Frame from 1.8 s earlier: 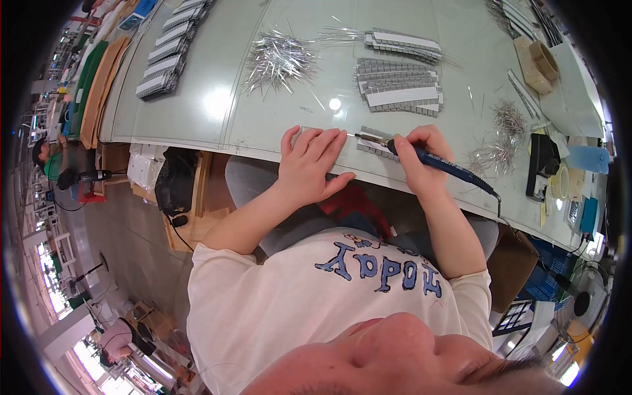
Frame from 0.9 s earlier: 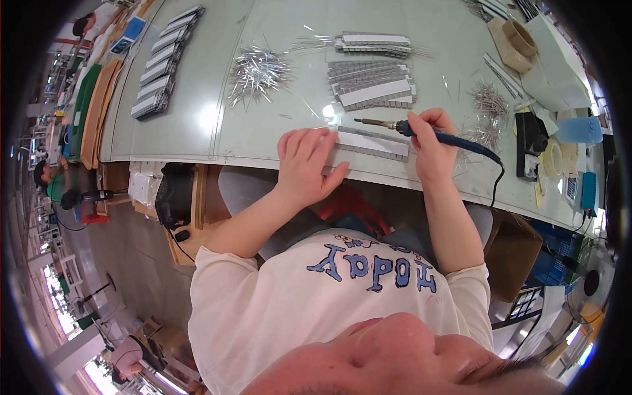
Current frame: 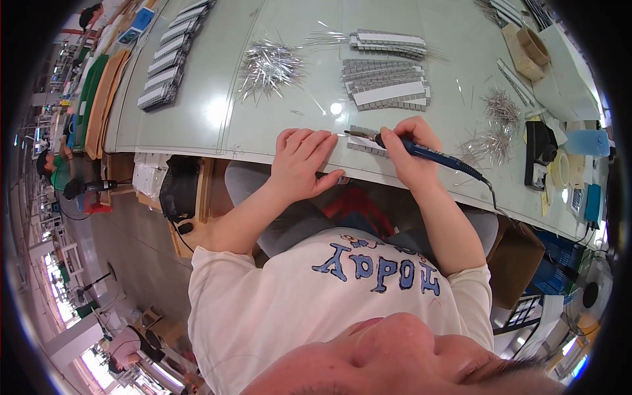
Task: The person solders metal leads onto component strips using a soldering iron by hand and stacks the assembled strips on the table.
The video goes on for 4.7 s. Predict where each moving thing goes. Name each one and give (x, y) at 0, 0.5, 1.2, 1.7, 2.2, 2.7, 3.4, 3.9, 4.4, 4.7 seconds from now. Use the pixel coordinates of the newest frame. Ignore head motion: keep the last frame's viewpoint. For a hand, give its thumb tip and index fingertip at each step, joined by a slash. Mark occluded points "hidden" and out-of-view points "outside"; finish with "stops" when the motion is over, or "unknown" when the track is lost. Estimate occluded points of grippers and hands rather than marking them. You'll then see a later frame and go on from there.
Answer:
blue soldering iron: (411, 148) (409, 149) (410, 149) (444, 131) (487, 141) (529, 149) (522, 146) (522, 150) (520, 153) (517, 155)
gray and white component strip: (377, 146) (377, 146) (377, 146) (377, 146) (366, 153) (355, 82) (390, 39) stops
gray and white component strip: (389, 93) (389, 93) (389, 93) (389, 93) (389, 93) (389, 93) (389, 93) (390, 84) (387, 148) (373, 147)
right hand: (382, 133)/(394, 136) (380, 135)/(392, 137) (380, 135)/(391, 137) (432, 109)/(437, 120) (483, 120)/(486, 129) (536, 137)/(534, 146) (528, 132)/(526, 141) (529, 136)/(527, 143) (526, 137)/(525, 146) (524, 139)/(522, 147)

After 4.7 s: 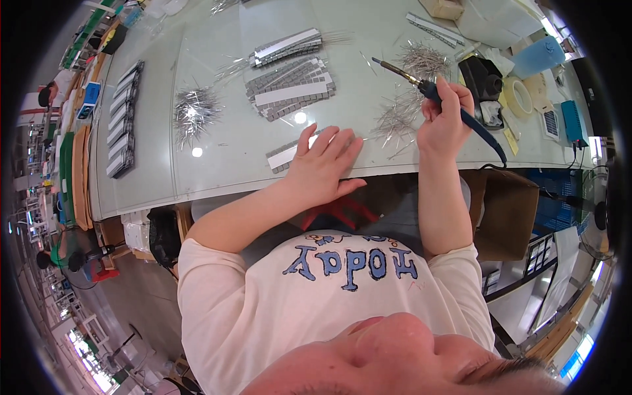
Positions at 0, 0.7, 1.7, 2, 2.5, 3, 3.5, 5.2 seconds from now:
blue soldering iron: (442, 101) (412, 157) (410, 156) (411, 156) (409, 158) (427, 143) (341, 162) (324, 166)
gray and white component strip: (298, 151) (311, 147) stops
left hand: (359, 183)/(361, 145) (329, 186)/(324, 145) (330, 185)/(327, 147) (331, 185)/(328, 148) (329, 185)/(321, 150) (233, 124)/(219, 105) (278, 191)/(259, 160) (278, 195)/(265, 161)
right hand: (443, 81)/(446, 90) (386, 143)/(399, 146) (383, 142)/(396, 145) (385, 142)/(398, 145) (385, 145)/(397, 148) (417, 125)/(424, 132) (319, 153)/(332, 151) (302, 158)/(312, 157)

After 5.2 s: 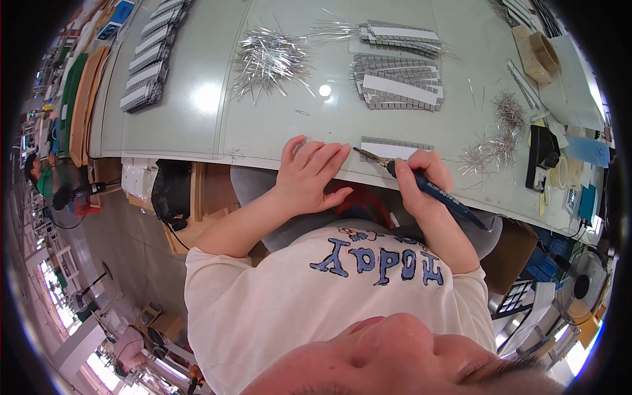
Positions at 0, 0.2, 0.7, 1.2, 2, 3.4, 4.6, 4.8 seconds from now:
blue soldering iron: (419, 182) (420, 174) (494, 169) (526, 184) (520, 187) (410, 191) (402, 180) (412, 177)
gray and white component strip: (397, 152) (397, 152) (395, 159) (406, 35) (400, 30) stops
gray and white component strip: (400, 90) (400, 90) (400, 90) (400, 90) (407, 92) (384, 152) stops
left hand: (346, 187)/(347, 149) (337, 191)/(338, 166) (378, 189)/(393, 158) (392, 50)/(404, 39) (393, 104)/(406, 85) (344, 195)/(334, 154) (333, 191)/(329, 157) (316, 185)/(308, 154)
right hand: (397, 164)/(410, 168) (399, 157)/(411, 160) (496, 149)/(498, 158) (537, 182)/(535, 186) (530, 177)/(527, 181) (385, 173)/(400, 175) (379, 165)/(392, 167) (388, 160)/(400, 164)

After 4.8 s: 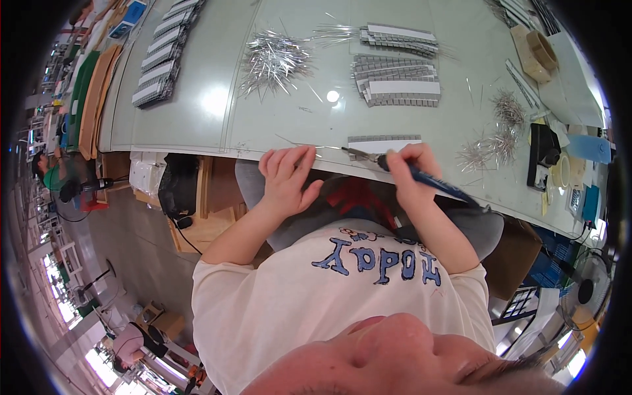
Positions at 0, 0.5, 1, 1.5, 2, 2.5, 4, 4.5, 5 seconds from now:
blue soldering iron: (411, 172) (530, 187) (520, 183) (483, 191) (476, 186) (476, 185) (482, 177) (480, 179) (495, 161)
gray and white component strip: (384, 147) (393, 148) (393, 150) (402, 148) (400, 142) stops
left hand: (319, 181)/(312, 150) (380, 182)/(384, 146) (431, 195)/(445, 164) (398, 188)/(403, 150) (398, 184)/(401, 146) (399, 183)/(402, 145) (394, 181)/(396, 145) (392, 180)/(399, 145) (395, 185)/(399, 146)
right hand: (388, 156)/(400, 159) (535, 172)/(536, 181) (521, 164)/(523, 173) (467, 170)/(477, 176) (459, 165)/(469, 171) (459, 165)/(470, 172) (467, 159)/(473, 165) (462, 157)/(471, 163) (483, 144)/(490, 150)

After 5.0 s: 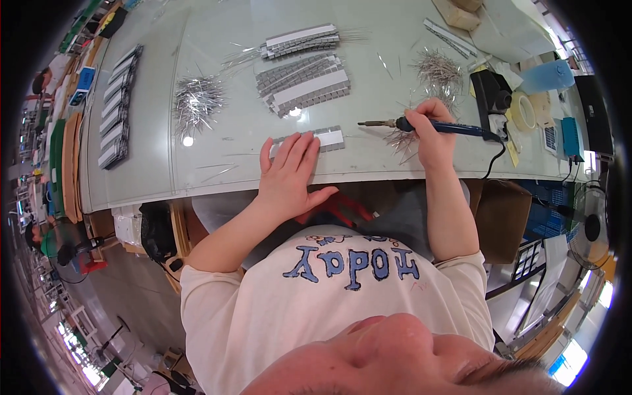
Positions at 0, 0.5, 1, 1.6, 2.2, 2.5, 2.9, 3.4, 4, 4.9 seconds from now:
blue soldering iron: (427, 125) (467, 128) (461, 124) (452, 121) (447, 116) (447, 115) (430, 125) (359, 168) (358, 164) (396, 141)
gray and white component strip: (306, 142) (309, 110) (300, 34) stops
gray and white component strip: (310, 88) (310, 88) (310, 88) (314, 83) (306, 85) (334, 144) (331, 145) (331, 145) (331, 145) (337, 145)
thin metal lead: hidden hidden hidden hidden hidden (215, 167) (221, 168) (267, 157) (269, 158) (272, 160)
left hand: (329, 183)/(319, 145) (302, 122)/(312, 105) (314, 90)/(313, 65) (306, 97)/(308, 72) (305, 101)/(306, 75) (331, 161)/(328, 133) (259, 194)/(233, 168) (305, 196)/(281, 160) unknown
right hand: (407, 112)/(417, 116) (466, 110)/(470, 117) (457, 105)/(463, 113) (447, 102)/(453, 110) (443, 99)/(448, 106) (448, 99)/(453, 107) (424, 109)/(431, 114) (333, 159)/(347, 159) (333, 155)/(346, 157) (380, 124)/(391, 128)

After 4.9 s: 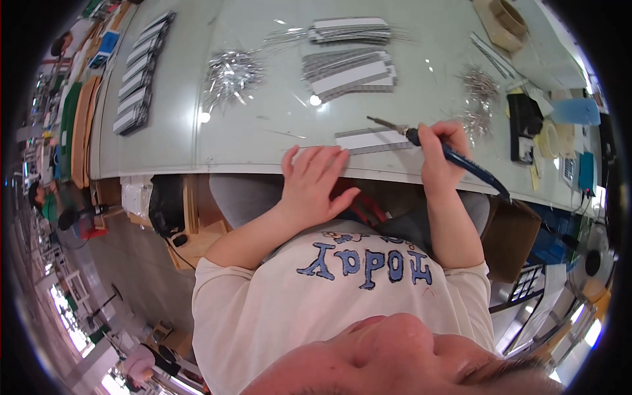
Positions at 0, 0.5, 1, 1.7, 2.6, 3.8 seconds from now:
blue soldering iron: (434, 146) (488, 155) (485, 159) (459, 168) (458, 160) (369, 173)
gray and white component strip: (374, 140) (357, 140) (353, 142) stops
thin metal lead: (304, 146) (283, 134) stops
thin metal lead: hidden (283, 146) (293, 146) (286, 154) (286, 154) (302, 153)
left hand: (350, 190)/(342, 152) (363, 187)/(363, 146) (397, 181)/(399, 141) (372, 187)/(371, 149) (370, 190)/(375, 163) (313, 186)/(304, 156)
right hand: (422, 127)/(432, 133) (484, 134)/(489, 142) (478, 141)/(485, 148) (439, 150)/(448, 155) (449, 144)/(457, 149) (349, 161)/(360, 160)

